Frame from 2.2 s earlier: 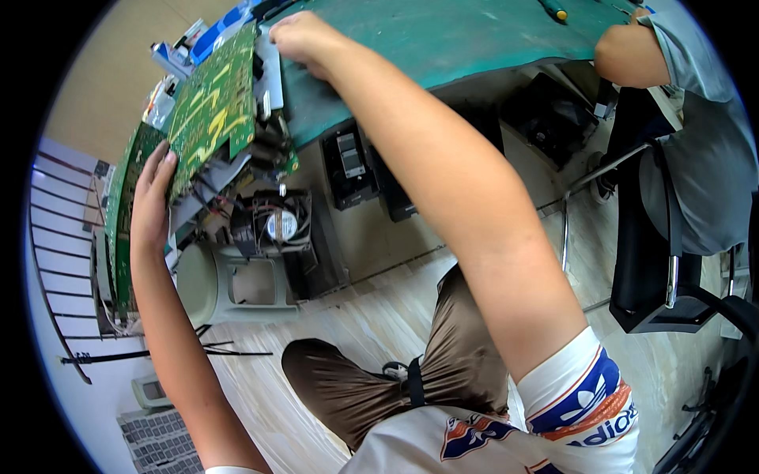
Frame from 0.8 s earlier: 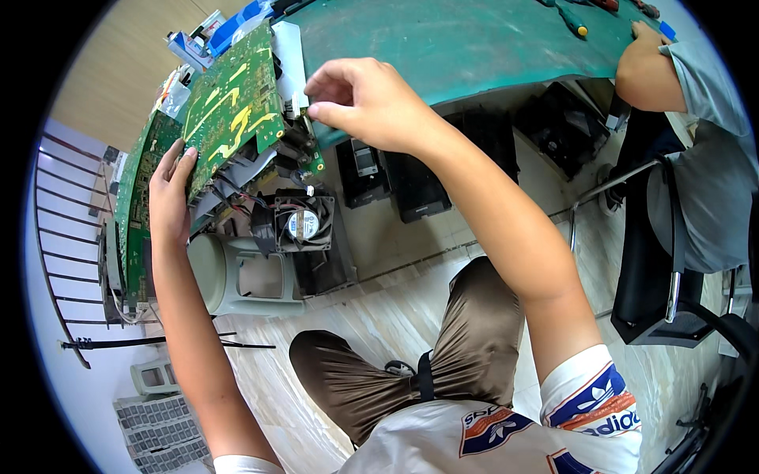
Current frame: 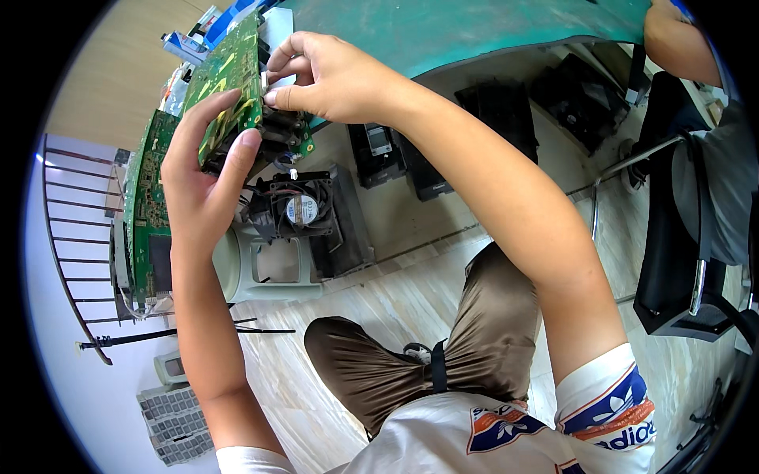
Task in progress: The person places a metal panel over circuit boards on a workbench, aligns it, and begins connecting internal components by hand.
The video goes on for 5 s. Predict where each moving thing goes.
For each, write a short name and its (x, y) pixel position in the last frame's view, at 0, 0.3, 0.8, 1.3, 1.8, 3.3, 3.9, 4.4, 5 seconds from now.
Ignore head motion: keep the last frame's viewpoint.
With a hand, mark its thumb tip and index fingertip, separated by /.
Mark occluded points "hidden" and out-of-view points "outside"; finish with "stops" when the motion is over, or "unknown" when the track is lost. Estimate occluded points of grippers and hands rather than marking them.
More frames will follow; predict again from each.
green circuit board with yellow streaks: (228, 85) (229, 75) (234, 73) (231, 73) (229, 71) (232, 72) (238, 70) (239, 67) (242, 65)
wide white connector with black wires: (266, 85) (265, 80) (266, 81) (287, 83) (291, 83) (279, 81) (264, 93) (258, 97) (254, 99)
left hand: (251, 130)/(238, 92) (263, 127)/(245, 91) (261, 127)/(245, 95) (265, 126)/(247, 95) (264, 126)/(246, 97) (263, 128)/(248, 97) (257, 131)/(245, 97) (253, 131)/(241, 97) (268, 121)/(242, 104)
right hand: (272, 100)/(278, 68) (266, 95)/(269, 78) (266, 98)/(267, 81) (284, 99)/(267, 97) (290, 85)/(264, 97) (275, 79)/(272, 93) (261, 93)/(275, 94) (254, 95)/(267, 104) (255, 94)/(255, 102)

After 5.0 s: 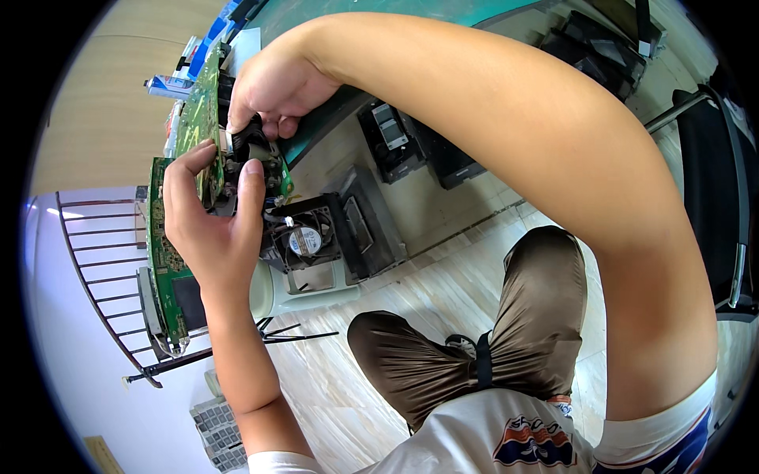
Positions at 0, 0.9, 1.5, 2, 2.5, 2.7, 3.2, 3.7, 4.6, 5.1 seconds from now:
green circuit board with yellow streaks: (199, 118) (203, 118) (205, 117) (204, 118) (204, 118) (206, 117) (205, 118) (205, 118) (202, 149) (206, 167)
left hand: (243, 166)/(213, 156) (241, 173)/(212, 154) (241, 173)/(212, 154) (241, 173)/(213, 154) (243, 171)/(212, 153) (242, 172)/(213, 154) (241, 173)/(212, 155) (242, 171)/(212, 155) (239, 247)/(203, 222) (222, 234)/(229, 168)
right hand: (228, 136)/(232, 143) (241, 160)/(245, 130) (237, 162)/(243, 131) (238, 163)/(257, 133) (240, 159)/(252, 128) (238, 158)/(240, 130) (238, 160)/(251, 132) (248, 150)/(255, 134) (242, 150)/(252, 131) (240, 145)/(244, 126)

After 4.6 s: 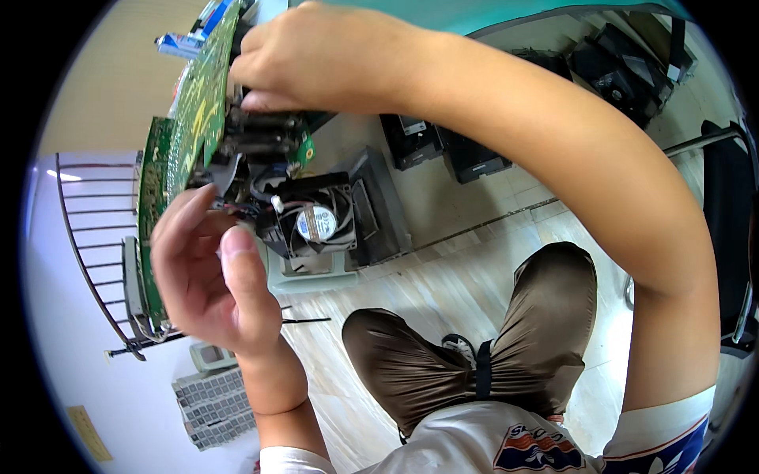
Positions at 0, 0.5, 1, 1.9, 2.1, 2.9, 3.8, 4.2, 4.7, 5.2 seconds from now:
green circuit board with yellow streaks: (203, 101) (204, 120) (208, 108) (222, 103) (221, 107) (206, 117) (214, 79) (216, 72) (215, 73) (202, 72)
wide white connector with black wires: hidden (236, 89) (236, 90) (258, 91) (258, 91) (235, 87) (229, 91) stops
left hand: (233, 226)/(191, 189) (213, 207)/(232, 125) (216, 193)/(237, 127) (178, 215)/(235, 119) (176, 214)/(236, 118) (173, 222)/(229, 124) (209, 146)/(206, 89) (213, 141)/(212, 90) (215, 143)/(213, 92) (221, 145)/(209, 93)
right hand: (252, 105)/(267, 86) (250, 98)/(259, 77) (256, 92)/(264, 76) (288, 110)/(305, 66) (293, 107)/(309, 66) (262, 93)/(280, 71) (252, 100)/(269, 80) (249, 107)/(260, 81) (250, 105)/(265, 75) (268, 60)/(257, 58)

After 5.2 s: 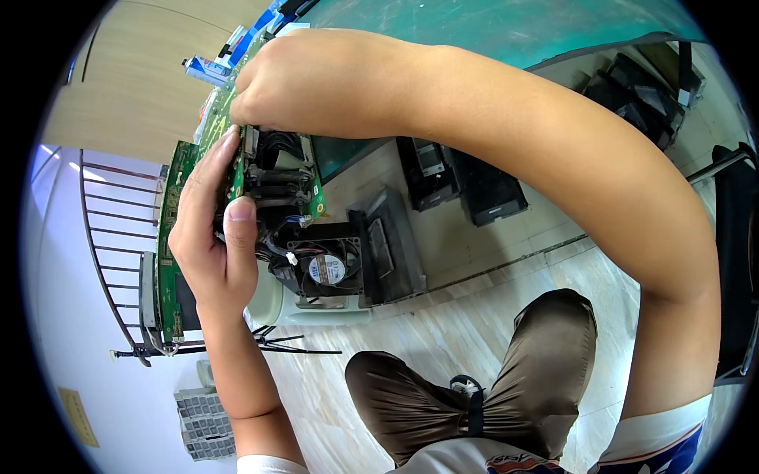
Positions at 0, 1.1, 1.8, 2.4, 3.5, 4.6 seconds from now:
right hand: (283, 110)/(274, 106) (281, 126)/(284, 128) (273, 139)/(281, 125) (268, 120)/(278, 112) (271, 117)/(272, 119) (273, 123)/(279, 117)

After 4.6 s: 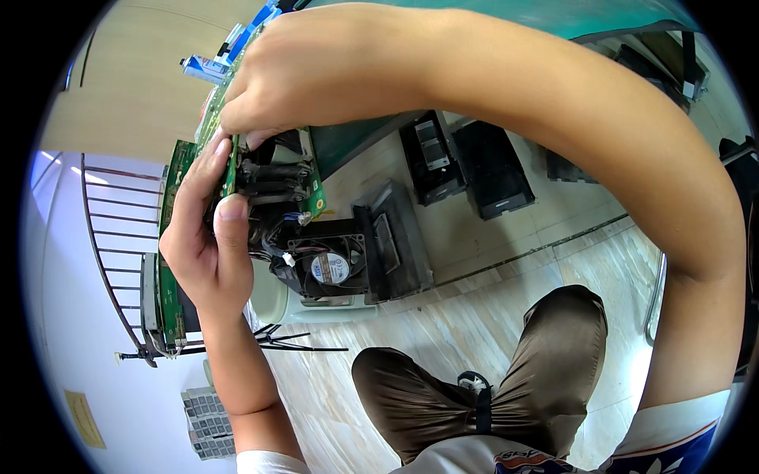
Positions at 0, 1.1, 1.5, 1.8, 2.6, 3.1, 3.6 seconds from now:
right hand: (269, 116)/(275, 110) (262, 112)/(264, 105) (280, 114)/(275, 108) (276, 119)/(262, 112) (277, 97)/(272, 96) (274, 101)/(270, 104) (280, 107)/(279, 111)

